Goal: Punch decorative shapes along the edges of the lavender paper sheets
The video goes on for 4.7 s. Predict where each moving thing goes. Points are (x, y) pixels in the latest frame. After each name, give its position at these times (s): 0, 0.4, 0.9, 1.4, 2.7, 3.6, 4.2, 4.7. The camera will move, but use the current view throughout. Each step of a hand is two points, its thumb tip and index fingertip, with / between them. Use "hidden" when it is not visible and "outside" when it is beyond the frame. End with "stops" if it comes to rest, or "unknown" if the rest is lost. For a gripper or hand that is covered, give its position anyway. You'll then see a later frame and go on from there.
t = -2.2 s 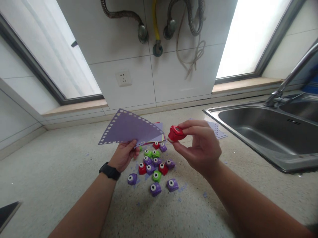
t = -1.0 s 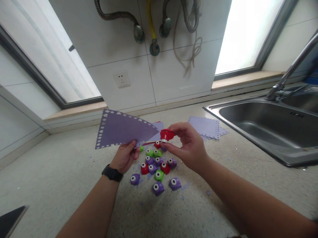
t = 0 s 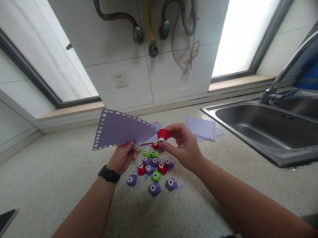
lavender paper sheet with punched edges: (122, 130) (124, 131) (129, 135) (136, 140) (140, 150) (145, 144) (141, 142) (140, 141)
red craft punch: (163, 135) (163, 135) (160, 137) (160, 138) (161, 146) (166, 134) (165, 137) (163, 138)
left hand: (136, 141)/(135, 145) (136, 142)/(136, 148) (138, 144)/(138, 149) (141, 147)/(142, 153) (128, 155)/(134, 151) (140, 148)/(141, 141) (137, 145)/(136, 138) (135, 146)/(136, 141)
right hand: (159, 146)/(167, 132) (158, 146)/(166, 133) (156, 146)/(164, 135) (157, 144)/(160, 134) (160, 148)/(158, 146) (162, 143)/(161, 132) (162, 145)/(160, 134) (162, 140)/(160, 139)

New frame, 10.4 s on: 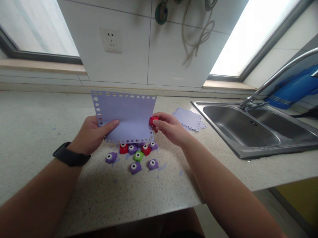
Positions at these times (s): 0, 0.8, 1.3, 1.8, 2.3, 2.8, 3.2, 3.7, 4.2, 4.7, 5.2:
right hand: (152, 121)/(151, 121) (153, 120)/(151, 120) (155, 119)/(153, 113) (153, 121)/(151, 119) (154, 121)/(152, 119) (154, 121)/(152, 118) (154, 122)/(151, 119) (153, 122)/(151, 117) (153, 122)/(150, 120) stops

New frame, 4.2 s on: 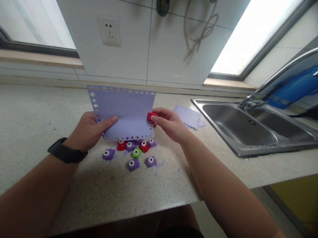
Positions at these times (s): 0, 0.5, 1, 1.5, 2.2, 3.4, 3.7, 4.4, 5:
lavender paper sheet with punched edges: (123, 113) (124, 114) (125, 115) (126, 118) (125, 120) (126, 122) (124, 122) (122, 121) (122, 123)
red craft punch: (152, 118) (151, 119) (152, 119) (153, 121) (155, 123) (156, 124) (155, 124) (151, 124) (150, 124)
left hand: (117, 119)/(118, 114) (119, 119)/(119, 115) (120, 119)/(120, 116) (120, 119)/(121, 117) (120, 120)/(121, 118) (119, 122)/(121, 119) (117, 122)/(120, 118) (115, 123)/(117, 116) (112, 124)/(114, 119)
right hand: (152, 118)/(149, 116) (151, 121)/(149, 117) (150, 122)/(149, 117) (150, 125)/(150, 119) (149, 128)/(154, 122) (149, 131)/(157, 124) (149, 128)/(153, 123) (149, 130)/(145, 124) (146, 131)/(144, 125)

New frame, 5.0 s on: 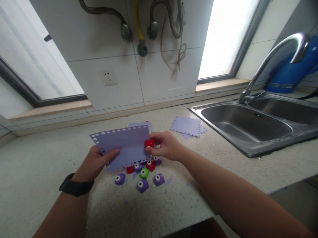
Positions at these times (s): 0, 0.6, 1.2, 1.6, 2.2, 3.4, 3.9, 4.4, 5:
lavender paper sheet with punched edges: (126, 148) (125, 143) (119, 134) (116, 133) (113, 131) (133, 141) (131, 148) stops
red craft punch: (150, 144) (152, 139) (154, 135) (154, 150) hidden hidden (155, 150) stops
red craft punch: (151, 165) (151, 165) (151, 165) (151, 165) (149, 163) (162, 116) (158, 127) (157, 128) (154, 132)
left hand: (118, 151)/(120, 146) (118, 146)/(119, 144) (115, 139)/(115, 135) (112, 138)/(111, 133) (109, 138)/(108, 133) (128, 147)/(130, 146) (120, 148)/(123, 146) stops
right hand: (146, 151)/(144, 146) (150, 136)/(149, 136) (153, 137)/(155, 134) (153, 147)/(157, 149) (152, 170)/(152, 162) (166, 117)/(165, 115) (156, 140)/(163, 122) (155, 142)/(161, 123) (152, 144)/(153, 128)

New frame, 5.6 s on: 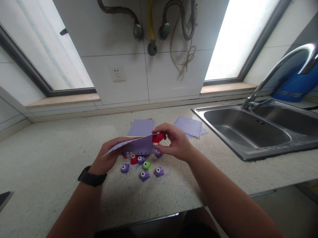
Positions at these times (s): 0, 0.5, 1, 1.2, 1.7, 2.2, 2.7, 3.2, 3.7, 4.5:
lavender paper sheet with punched edges: (134, 145) (135, 144) (137, 140) (135, 139) stops
right hand: (154, 147)/(154, 133) (154, 146)/(152, 132) (156, 133)/(155, 134) (156, 134)/(154, 132) (155, 135)/(154, 136) (156, 134)/(155, 132) (156, 136)/(155, 132) (156, 137)/(155, 133) (157, 136)/(157, 133) (156, 138)/(156, 134)

